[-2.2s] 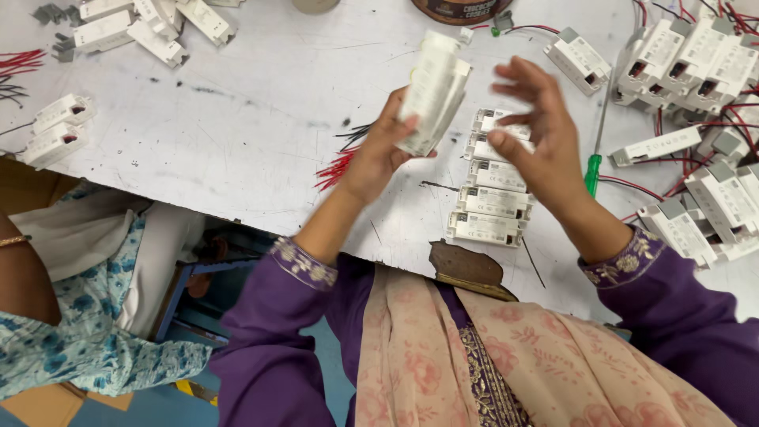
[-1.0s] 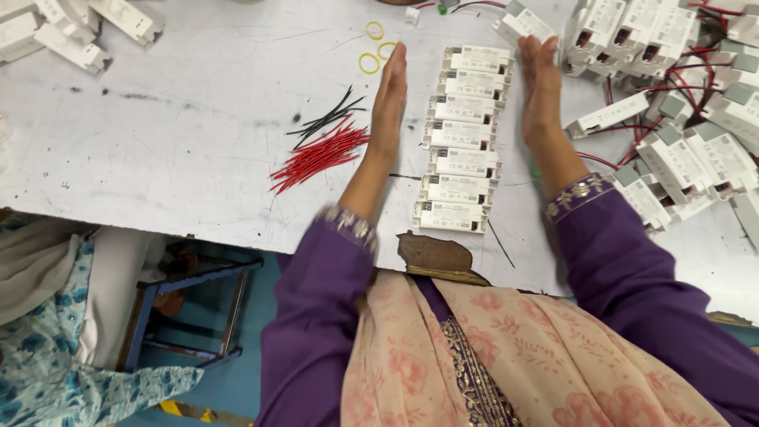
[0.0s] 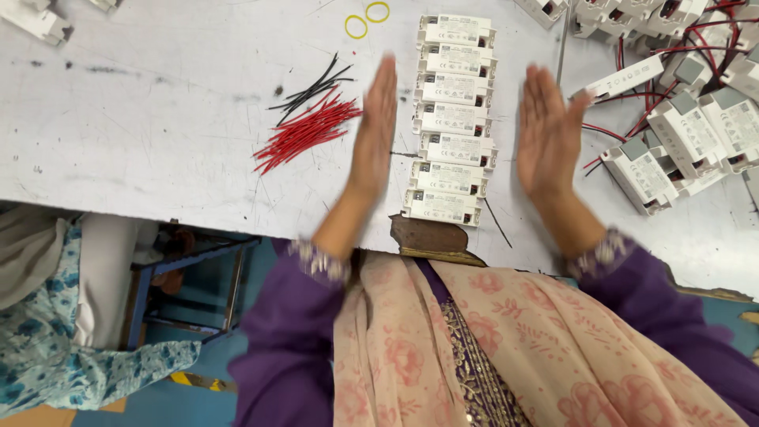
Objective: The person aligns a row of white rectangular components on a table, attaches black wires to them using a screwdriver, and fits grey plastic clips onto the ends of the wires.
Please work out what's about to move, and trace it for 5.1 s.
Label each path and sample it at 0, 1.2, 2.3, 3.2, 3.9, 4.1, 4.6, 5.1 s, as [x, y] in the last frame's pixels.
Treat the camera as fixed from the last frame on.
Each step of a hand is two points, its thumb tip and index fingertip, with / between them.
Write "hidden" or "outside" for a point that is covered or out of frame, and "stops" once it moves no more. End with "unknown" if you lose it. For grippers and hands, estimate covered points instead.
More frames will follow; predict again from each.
white rectangular LED driver: [445, 208] [462, 207] [457, 199] [457, 199] [457, 199] [456, 204] [457, 196] [457, 196]
white rectangular LED driver: [458, 149] [458, 149] [458, 149] [458, 149] [458, 149] [456, 144] [455, 134] [455, 134]
white rectangular LED driver: [457, 32] [455, 28] [463, 22] [458, 20] stops
green-handled screwdriver: [561, 65] [561, 65] [561, 65] [561, 65] [561, 65] [561, 65] [561, 65] [555, 107]
left hand: [368, 105]/[383, 66] [469, 225]/[483, 183] [430, 23]/[419, 0] [430, 30]/[411, 4] [466, 233]/[418, 148] [452, 219]/[419, 155] [435, 208]/[413, 163] [319, 148]/[292, 114]
right hand: [589, 101]/[541, 72] [447, 54]/[441, 10] [536, 3]/outside [511, 14]/outside [488, 213]/[534, 125] [466, 225]/[505, 139] [571, 143]/[543, 127] [603, 93]/[596, 79]

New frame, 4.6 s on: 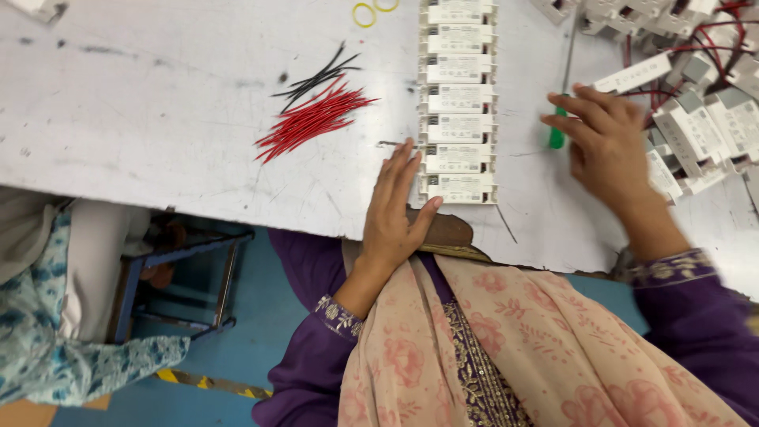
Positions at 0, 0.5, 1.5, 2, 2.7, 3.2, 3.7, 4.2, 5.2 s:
green-handled screwdriver: [560, 113] [595, 73] [705, 58] [753, 111] [551, 168] [566, 149] stops
bunch of red wires: [313, 120] [313, 120] [313, 120] [313, 120] [313, 120] [286, 140] [289, 66] [299, 60] [299, 60]
small bunch of loose black wires: [317, 79] [317, 79] [330, 64] [323, 64] [249, 49] [238, 138] [272, 127] [360, 109] [399, 141]
left hand: [441, 198]/[420, 152] [325, 135]/[299, 99] [303, 70]/[304, 76] [311, 79]/[298, 68] [253, 66]/[263, 53] [234, 154]/[260, 144] [262, 143]/[283, 141] [356, 125]/[378, 136] [393, 151]/[396, 142]
right hand: [575, 137]/[548, 120] [612, 84]/[605, 70] outside/[687, 67] outside/[738, 111] [520, 165]/[526, 159] [327, 157]/[302, 142] [308, 70]/[295, 60] [405, 45]/[366, 54] [396, 87]/[379, 120]

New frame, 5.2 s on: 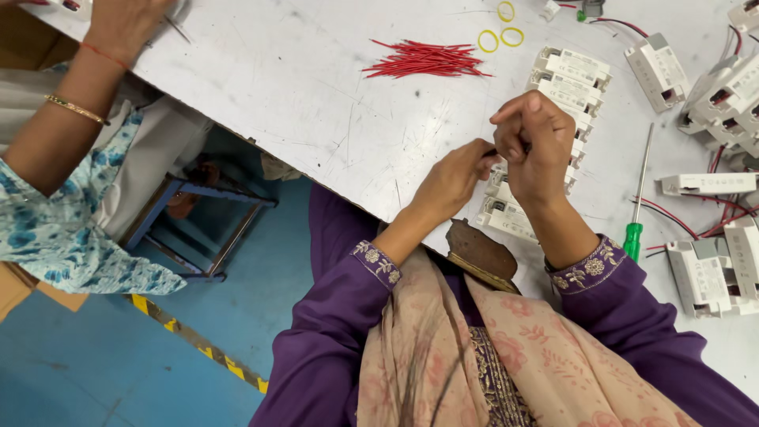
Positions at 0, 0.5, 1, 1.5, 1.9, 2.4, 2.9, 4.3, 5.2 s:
small bunch of loose black wires: [491, 153] [478, 150] [472, 150] [467, 149] [456, 137] [430, 148] [430, 132] [478, 138] [464, 125]
left hand: [486, 159]/[490, 153] [476, 159]/[481, 155] [486, 163]/[493, 147] [466, 153]/[465, 167] [460, 145]/[453, 138] [431, 153]/[427, 156] [430, 139]/[426, 138] [488, 143]/[476, 140] [479, 135]/[471, 135]
right hand: [538, 98]/[501, 124] [534, 105]/[498, 118] [519, 109]/[488, 137] [586, 119]/[561, 96] [668, 280]/[671, 272] [657, 284]/[660, 278] [665, 282]/[656, 277] [677, 305]/[674, 303] [646, 290]/[648, 291]

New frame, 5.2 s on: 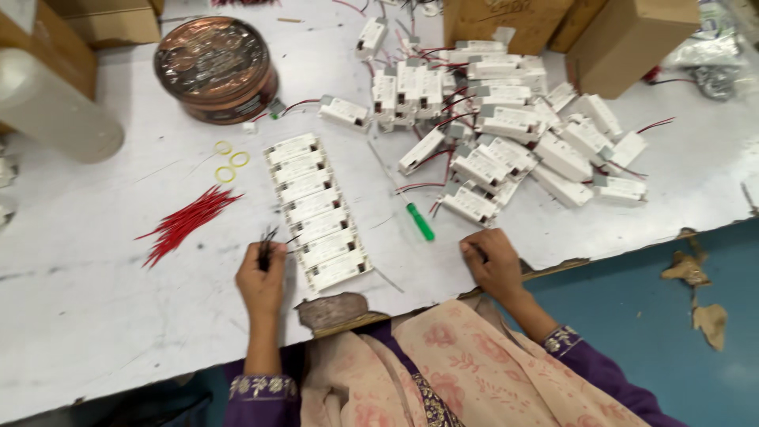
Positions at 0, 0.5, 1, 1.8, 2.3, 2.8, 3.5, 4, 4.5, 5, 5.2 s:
green-handled screwdriver: [412, 208] [412, 208] [412, 208] [430, 215] [471, 193] [464, 174] [431, 211] [415, 219] [407, 226] [383, 238] [381, 238]
small bunch of loose black wires: [266, 249] [273, 252] [273, 253] [297, 253] [285, 261] [296, 265] [308, 289] [314, 291] [315, 290] stops
left hand: [281, 246]/[278, 250] [290, 249]/[286, 252] [285, 253]/[285, 253] [303, 253]/[306, 257] [293, 259]/[295, 265] [306, 263]/[305, 270] [319, 292]/[312, 295] [321, 294]/[313, 297] stops
right hand: [464, 245]/[467, 244] [470, 240]/[473, 240] [469, 243]/[471, 241] [449, 227]/[451, 219] [504, 192]/[502, 195] [490, 161]/[469, 179] [465, 190]/[433, 216] [438, 188]/[417, 225] [434, 202]/[414, 233] [397, 216]/[397, 247] [397, 220]/[396, 247]

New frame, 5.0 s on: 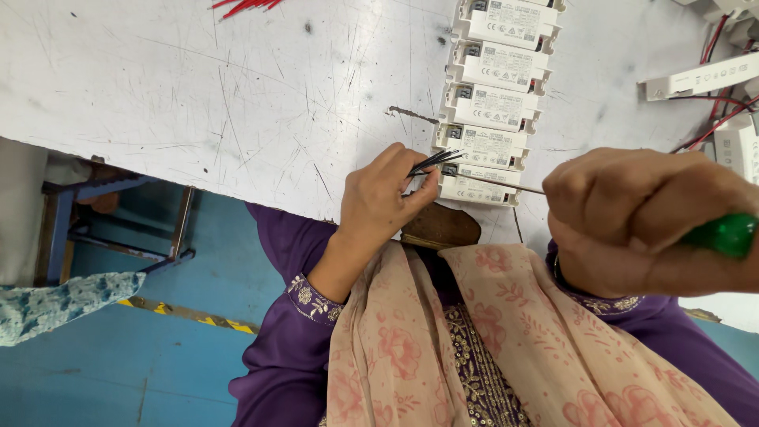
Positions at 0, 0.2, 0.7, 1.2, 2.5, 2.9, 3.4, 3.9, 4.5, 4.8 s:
green-handled screwdriver: [676, 225] [669, 219] [726, 206] [689, 151] [687, 147] [676, 152] [664, 145] outside outside outside
small bunch of loose black wires: [433, 163] [434, 162] [413, 122] [415, 118] [424, 118] [426, 118] [430, 115] [286, 60] [296, 49] [252, 8]
single black wire: [425, 173] [424, 172] [388, 147] stops
single black wire: hidden hidden hidden [435, 135] [439, 133] [437, 130] [436, 128] [388, 84] stops
left hand: [436, 169]/[425, 168] [438, 170]/[427, 165] [414, 131]/[415, 134] [426, 134]/[416, 129] [430, 129]/[418, 128] [430, 130]/[416, 127] [433, 127]/[419, 125] [308, 61]/[321, 77] [318, 45]/[319, 65] [268, 1]/[299, 20]
right hand: outside/[661, 237] outside/[654, 234] outside/[733, 201] outside/[668, 162] outside/[668, 161] outside/[659, 171] outside/[642, 159] unknown

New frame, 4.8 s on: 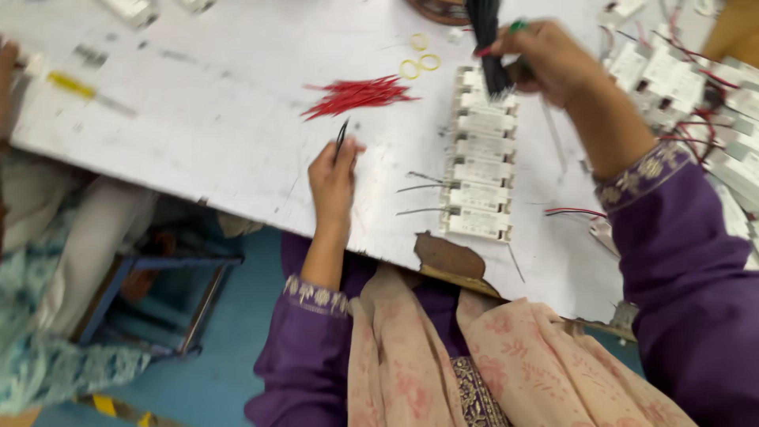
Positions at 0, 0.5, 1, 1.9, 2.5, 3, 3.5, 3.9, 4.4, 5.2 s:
green-handled screwdriver: [524, 47] [387, 130] [370, 110] [323, 99] [315, 125] [609, 116] [636, 133] [588, 143] [577, 151] [574, 149]
small bunch of loose black wires: [340, 142] [321, 131] [295, 125] [265, 99] [203, 131] [458, 167] [437, 174] [435, 173] [438, 177] [441, 176]
black wire bundle with red band: [487, 45] [365, 151] [351, 128] [308, 118] [293, 152] [300, 167] stops
left hand: [352, 139]/[364, 151] [343, 127]/[343, 134] [313, 114]/[322, 121] [275, 86]/[288, 99] [184, 111]/[209, 118] [452, 182]/[447, 167] [440, 185]/[436, 178] [442, 184]/[432, 180] stops
right hand: [501, 46]/[498, 53] [356, 149]/[369, 152] [336, 125]/[350, 133] [299, 117]/[319, 125] [285, 148]/[308, 132] [671, 86]/[622, 119] [713, 122]/[617, 146] [667, 125]/[577, 162] [656, 134]/[571, 172] [644, 132]/[569, 171]

